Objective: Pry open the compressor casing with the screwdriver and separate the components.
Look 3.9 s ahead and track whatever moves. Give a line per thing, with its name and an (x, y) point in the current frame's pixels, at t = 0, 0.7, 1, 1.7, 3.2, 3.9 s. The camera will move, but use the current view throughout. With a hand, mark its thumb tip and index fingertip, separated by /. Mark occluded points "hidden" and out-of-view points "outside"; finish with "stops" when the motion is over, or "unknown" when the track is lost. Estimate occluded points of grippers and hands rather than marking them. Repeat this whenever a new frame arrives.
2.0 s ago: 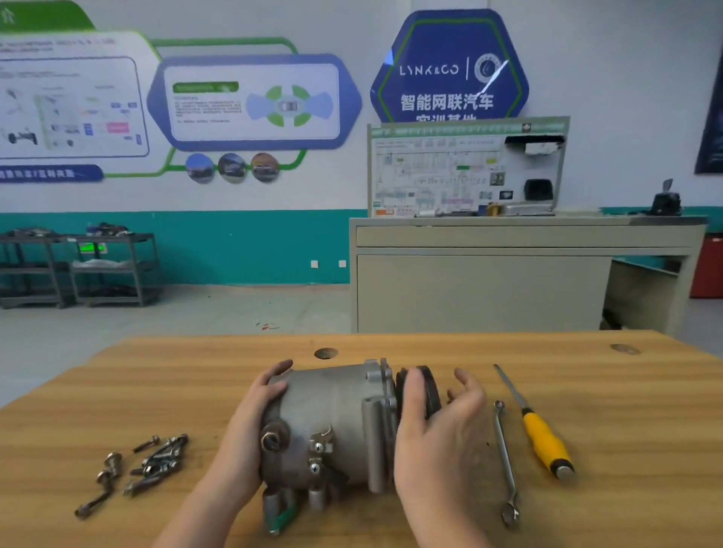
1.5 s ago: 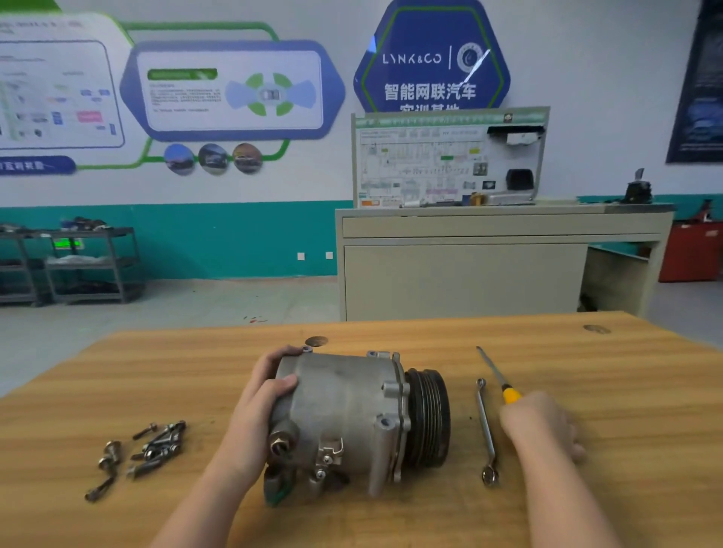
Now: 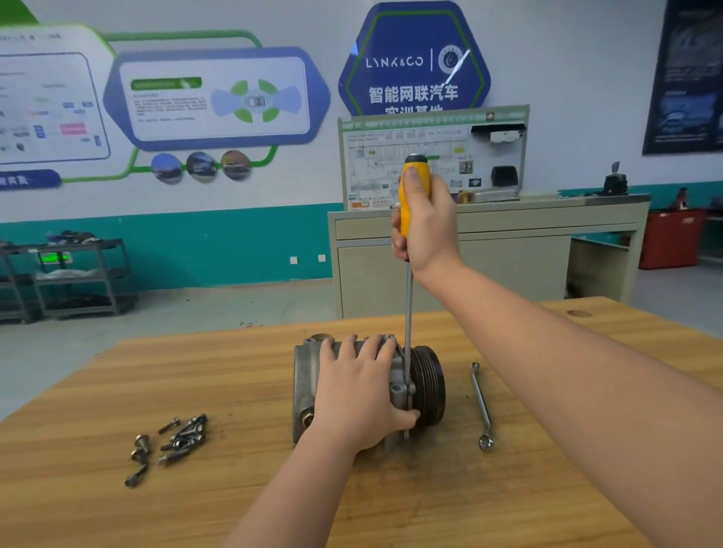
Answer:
yellow-handled screwdriver: (411, 232) (335, 261) (309, 275) (398, 240) (314, 248) (492, 318)
left hand: (422, 406)/(393, 329) (337, 333)/(343, 348) (336, 333)/(340, 352) (325, 333)/(329, 323) (302, 367)/(303, 343) (310, 382)/(311, 355)
right hand: (411, 170)/(403, 192) (291, 209)/(306, 227) (248, 232)/(282, 240) (380, 192)/(394, 209) (265, 226)/(284, 233) (484, 330)/(470, 308)

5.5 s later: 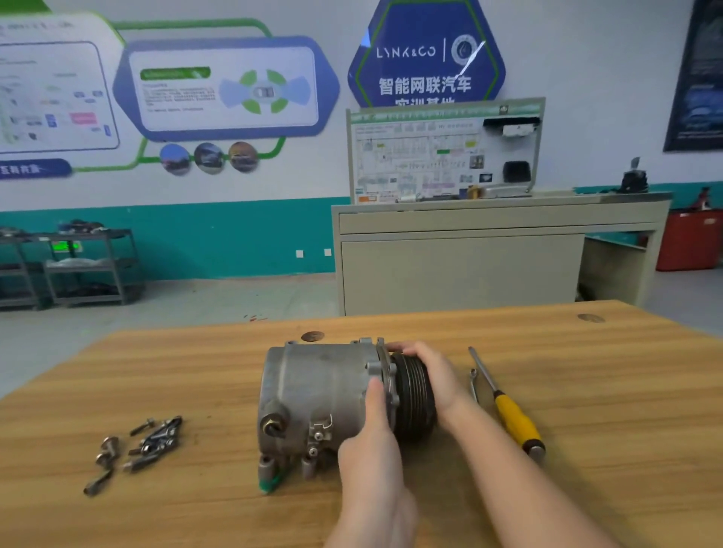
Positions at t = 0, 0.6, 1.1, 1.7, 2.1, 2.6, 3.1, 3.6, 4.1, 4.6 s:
grey metal compressor casing: (322, 401) (316, 344) (314, 338) (332, 332) (347, 325) (350, 305) (354, 320) (391, 335) (392, 332) (401, 316)
compressor pulley and scroll assembly: (411, 395) (361, 411) (367, 412) (359, 411) (357, 402) (357, 391) (365, 414) (377, 434) (373, 433) (361, 429)
left hand: (376, 375)/(392, 412) (300, 352)/(307, 394) (315, 340)/(340, 371) (317, 340)/(333, 369) (328, 331)/(342, 358) (323, 324)/(334, 353) (327, 341)/(329, 357) (361, 357)/(349, 358) (352, 361)/(348, 350) (357, 357)/(344, 326)
right hand: (401, 351)/(381, 349) (399, 331)/(392, 352) (352, 331)/(347, 358) (360, 341)/(359, 357) (370, 336)/(375, 352) (377, 333)/(388, 337) (388, 334)/(396, 321) (422, 339)/(411, 317) (416, 333)/(411, 315) (428, 333)/(421, 291)

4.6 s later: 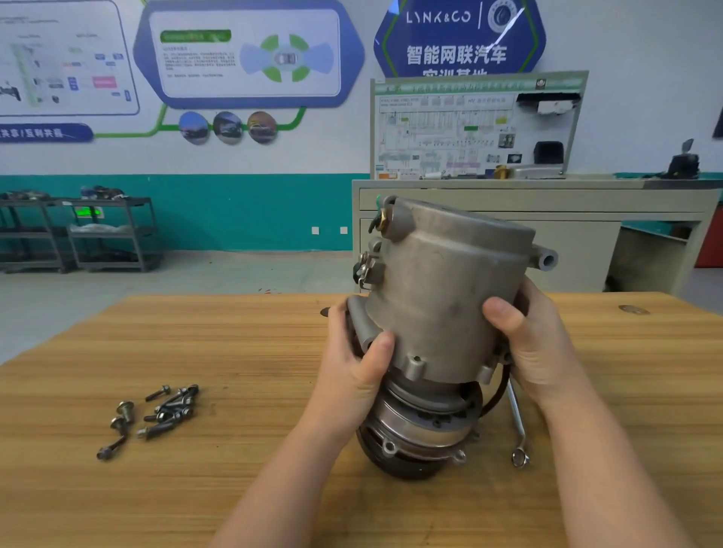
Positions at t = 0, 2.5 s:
grey metal compressor casing: (447, 292) (259, 385)
left hand: (396, 335)/(377, 300) (308, 287)/(238, 298)
right hand: (488, 311)/(469, 265) (269, 389)/(187, 404)

